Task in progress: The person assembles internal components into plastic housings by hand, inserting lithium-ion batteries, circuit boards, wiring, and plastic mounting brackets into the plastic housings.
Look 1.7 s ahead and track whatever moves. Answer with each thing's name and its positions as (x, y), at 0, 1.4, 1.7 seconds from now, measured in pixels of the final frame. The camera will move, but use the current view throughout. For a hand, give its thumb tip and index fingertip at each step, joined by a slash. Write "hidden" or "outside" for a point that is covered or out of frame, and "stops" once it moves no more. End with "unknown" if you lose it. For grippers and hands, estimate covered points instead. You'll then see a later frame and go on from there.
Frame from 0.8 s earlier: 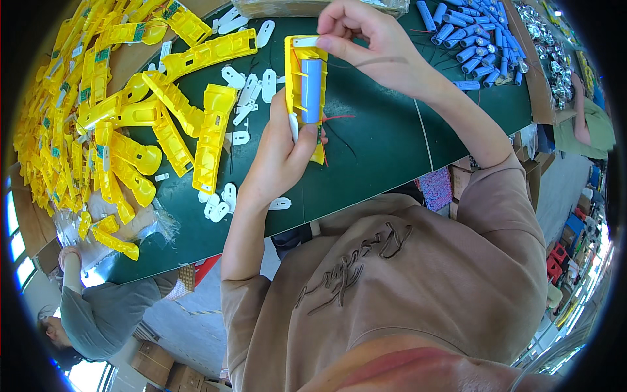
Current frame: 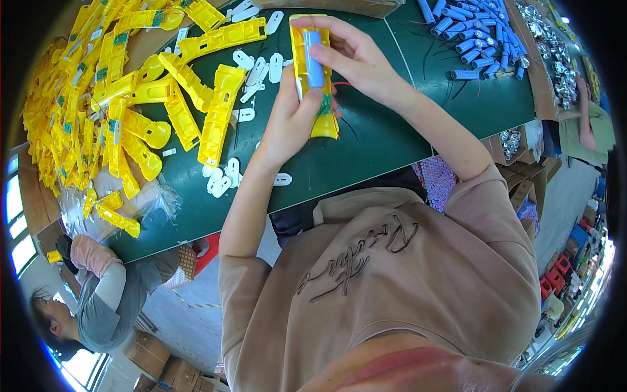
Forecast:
yellow plastic housing: hidden (126, 27) outside
left hand: (320, 90)/(318, 70) (142, 23)/(140, 33) outside

